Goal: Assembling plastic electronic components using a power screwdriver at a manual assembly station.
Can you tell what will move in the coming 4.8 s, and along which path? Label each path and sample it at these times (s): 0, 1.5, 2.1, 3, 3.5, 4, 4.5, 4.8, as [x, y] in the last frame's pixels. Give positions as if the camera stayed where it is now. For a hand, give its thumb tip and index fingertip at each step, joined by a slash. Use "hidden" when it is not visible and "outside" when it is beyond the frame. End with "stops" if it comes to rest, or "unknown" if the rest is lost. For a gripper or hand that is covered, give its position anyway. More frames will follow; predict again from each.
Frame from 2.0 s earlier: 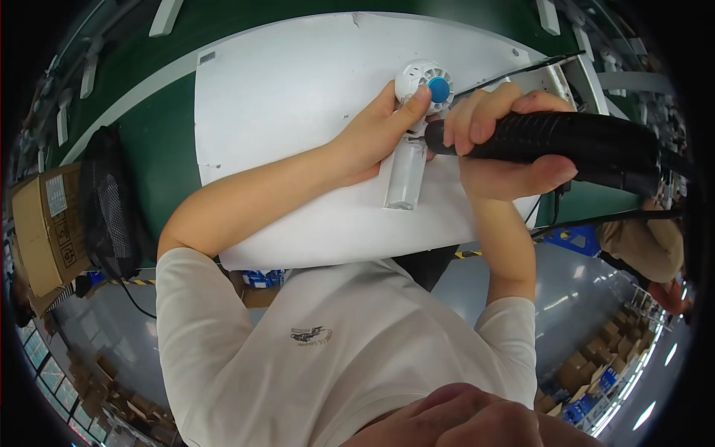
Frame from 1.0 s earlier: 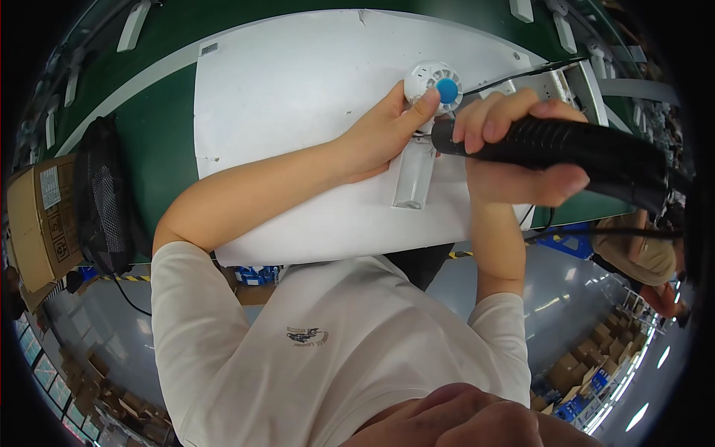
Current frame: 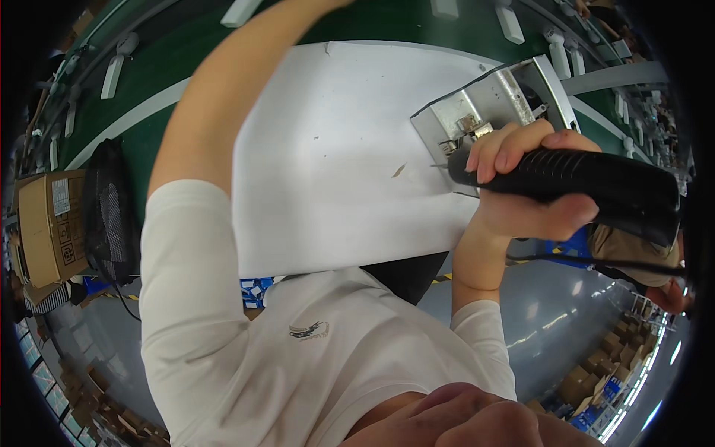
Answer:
black power screwdriver: [570, 182] [442, 130] [434, 103] [422, 111] [494, 136] [514, 151] [461, 157] [429, 139]
white handheld fan with blue center: hidden [362, 141] [362, 144] [362, 148] [337, 88] [232, 24] stops
white handheld fan with blue center: hidden hidden hidden hidden hidden hidden [312, 122] [278, 123]
left hand: outside [347, 100]/[369, 107] [350, 101]/[372, 111] [351, 101]/[374, 114] [337, 65]/[335, 55] outside [353, 105]/[361, 101] [355, 104]/[365, 96]
right hand: [598, 226]/[558, 129] [503, 167]/[448, 92] [500, 142]/[437, 82] [471, 137]/[407, 82] [544, 169]/[495, 94] [557, 200]/[512, 114] [517, 236]/[469, 125] [482, 214]/[428, 105]

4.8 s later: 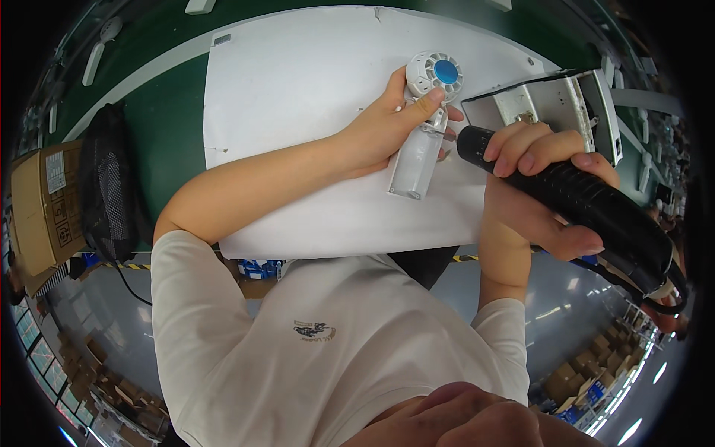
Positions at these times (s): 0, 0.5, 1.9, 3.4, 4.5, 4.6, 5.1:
black power screwdriver: [570, 192] [599, 247] [599, 239] [574, 146] [571, 137] [572, 142] [635, 214]
white handheld fan with blue center: [425, 125] outside [76, 69] stops
white handheld fan with blue center: hidden hidden hidden [443, 136] [444, 137] [442, 137] [366, 1]
left hand: [439, 93]/[440, 81] outside outside [460, 100]/[461, 96] [461, 99]/[463, 98] [460, 98]/[463, 99] outside
right hand: [593, 286]/[589, 160] [601, 326]/[621, 222] [600, 319]/[618, 219] [609, 205]/[569, 115] [607, 187]/[563, 102] [603, 190]/[553, 102] [654, 244]/[645, 160]

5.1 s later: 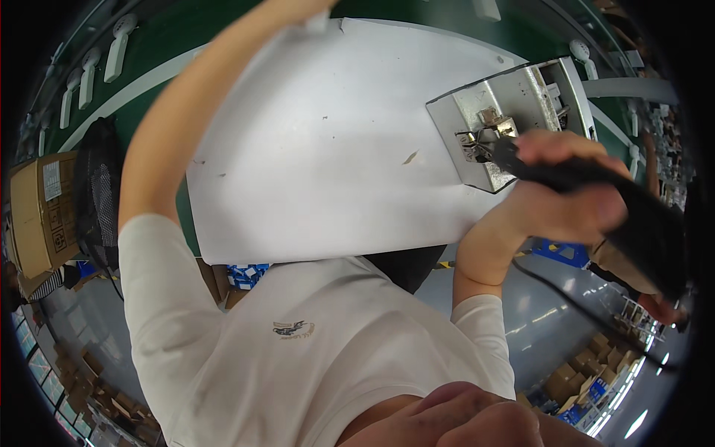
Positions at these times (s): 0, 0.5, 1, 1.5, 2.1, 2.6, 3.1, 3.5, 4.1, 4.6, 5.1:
black power screwdriver: [592, 190] [591, 223] [551, 188] [539, 145] [596, 192] [538, 151] [532, 123] [615, 196] [595, 215] [547, 164] [583, 216]
white handheld fan with blue center: [317, 18] [92, 53] stops
white handheld fan with blue center: hidden outside [396, 141] [408, 136] [413, 136] [401, 139] [400, 140] outside [143, 19] stops
white handheld fan with blue center: hidden hidden hidden hidden hidden hidden hidden hidden [314, 6] [407, 131] [359, 19]
left hand: outside outside [405, 103]/[418, 110] [425, 99]/[434, 107] [423, 102]/[431, 106] [416, 98]/[429, 100] [418, 101]/[427, 105] outside outside [411, 87]/[425, 99] outside
right hand: [619, 220]/[600, 129] [596, 280]/[594, 170] [598, 281]/[586, 154] [591, 202]/[548, 108] [623, 273]/[626, 171] [596, 210]/[540, 106] [559, 179]/[481, 92] [631, 242]/[616, 148] [626, 294]/[628, 183] [594, 243]/[557, 129] [612, 298]/[621, 197]

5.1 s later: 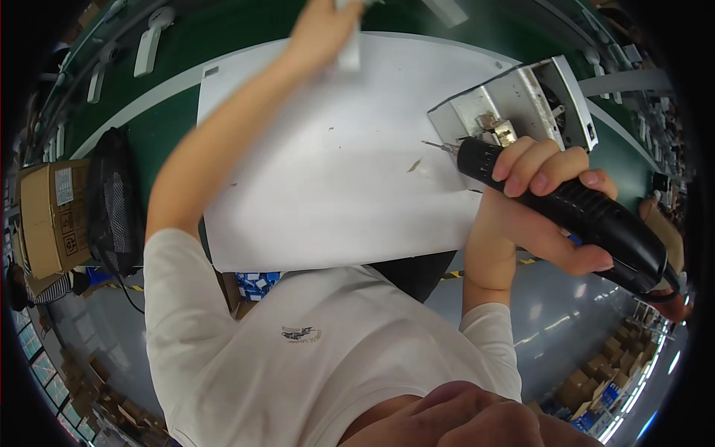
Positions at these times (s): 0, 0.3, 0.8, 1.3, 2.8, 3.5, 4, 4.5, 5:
black power screwdriver: [567, 205] [573, 196] [565, 212] [519, 168] [517, 154] [558, 151] [579, 180] [595, 179] [573, 194]
white handheld fan with blue center: [351, 34] [111, 73] stops
white handheld fan with blue center: hidden hidden [374, 16] [350, 131] [346, 132] [373, 125] [159, 43] stops
white handheld fan with blue center: hidden hidden hidden hidden hidden hidden hidden outside [397, 135]
left hand: outside outside [366, 10]/[366, 1] [397, 106]/[406, 107] [403, 104]/[416, 108] [412, 113]/[411, 96] [413, 2]/outside [478, 13]/outside [402, 100]/[404, 103]
right hand: [607, 288]/[604, 180] [600, 279]/[589, 165] [595, 295]/[597, 185] [573, 249]/[524, 126] [583, 227]/[514, 103] [615, 228]/[587, 121] [628, 243]/[589, 143] [607, 236]/[565, 144] [624, 287]/[618, 162]

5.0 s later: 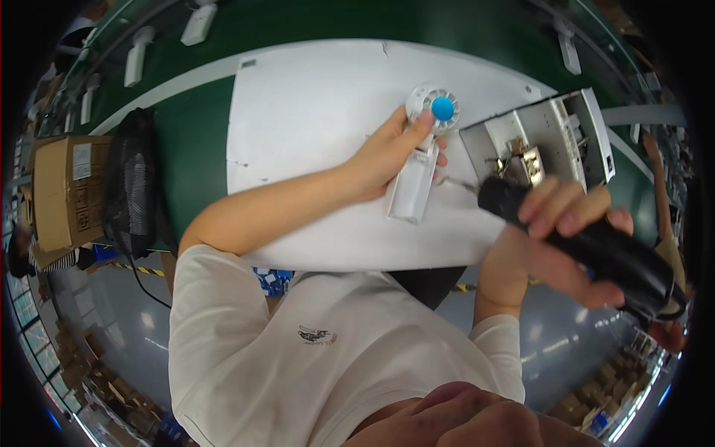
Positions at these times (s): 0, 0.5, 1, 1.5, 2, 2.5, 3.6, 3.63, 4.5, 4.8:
black power screwdriver: [581, 237] [543, 173] [538, 160] [581, 179] [573, 208] [542, 160] [599, 210] [597, 210] [587, 197] [586, 182]
white handheld fan with blue center: [422, 152] [425, 160] [427, 157] [435, 161] [437, 160] [430, 164] outside outside [207, 17] [207, 17]
left hand: [432, 120]/[432, 120] [435, 118]/[444, 125] [437, 118]/[449, 127] [441, 118]/[457, 136] [442, 121]/[457, 136] [443, 122]/[455, 132] outside outside [423, 67]/[430, 52] [408, 67]/[414, 51]
right hand: [614, 328]/[627, 214] [592, 232]/[563, 137] [575, 214]/[533, 130] [630, 225]/[596, 140] [631, 271]/[603, 168] [584, 213]/[534, 124] [618, 227]/[597, 173] [616, 226]/[594, 172] [605, 202]/[590, 161] [567, 188]/[564, 155]

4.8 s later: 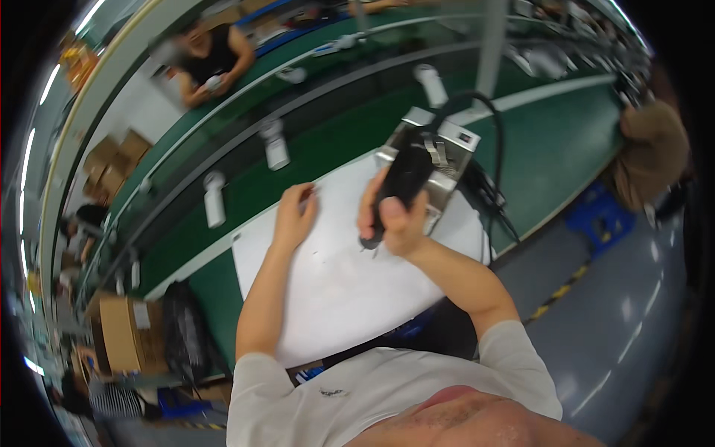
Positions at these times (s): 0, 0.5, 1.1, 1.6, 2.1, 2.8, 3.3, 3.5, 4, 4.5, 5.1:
black power screwdriver: [402, 182] [418, 180] [424, 187] [432, 190] [444, 155] [489, 164] [446, 178] [441, 180] [428, 169] [455, 174] [424, 170]
white handheld fan with blue center: [431, 85] [431, 85] [431, 85] [431, 85] [417, 90] [466, 171] [373, 206] [374, 209] stops
left hand: [314, 199]/[312, 187] [323, 199]/[324, 187] [336, 190]/[337, 183] [343, 189]/[345, 181] [417, 112]/[414, 98] [395, 186]/[406, 185] [394, 191]/[407, 196] stops
right hand: [379, 201]/[372, 185] [404, 200]/[390, 180] [443, 176]/[399, 170] [449, 191]/[411, 168] [419, 188]/[418, 171] [462, 194]/[451, 167] [492, 183]/[434, 157] [480, 185]/[428, 160] [464, 176]/[409, 164] [508, 169]/[439, 144] [457, 171]/[405, 163]

